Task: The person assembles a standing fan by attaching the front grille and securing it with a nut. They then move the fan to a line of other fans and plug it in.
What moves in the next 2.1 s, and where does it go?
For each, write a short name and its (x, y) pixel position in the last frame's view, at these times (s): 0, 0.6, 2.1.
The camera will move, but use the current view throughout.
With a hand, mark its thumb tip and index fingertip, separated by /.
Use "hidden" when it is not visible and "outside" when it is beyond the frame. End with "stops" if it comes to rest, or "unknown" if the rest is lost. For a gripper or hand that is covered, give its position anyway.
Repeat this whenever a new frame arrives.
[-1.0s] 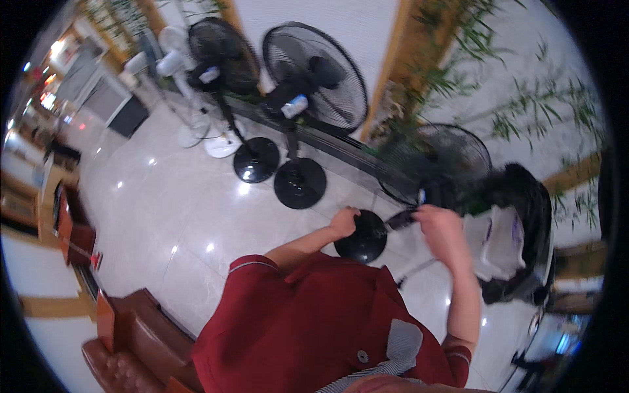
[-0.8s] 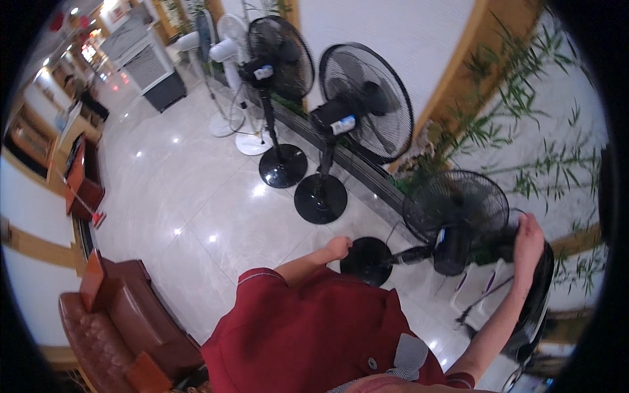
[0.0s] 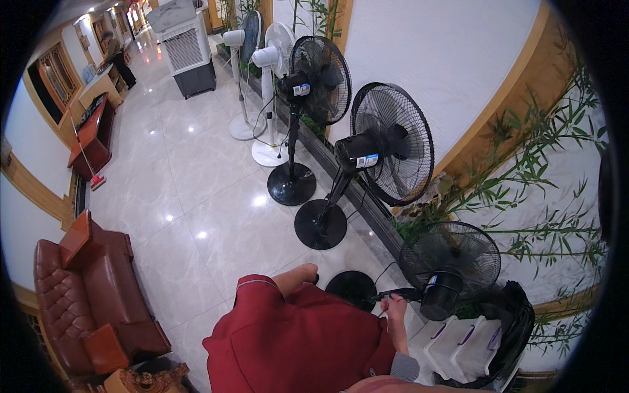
left hand: (311, 280)/(310, 278) (295, 278)/(295, 276) (300, 283)/(298, 283)
right hand: (391, 298)/(391, 297) (471, 282)/(471, 270) (430, 338)/(441, 331)

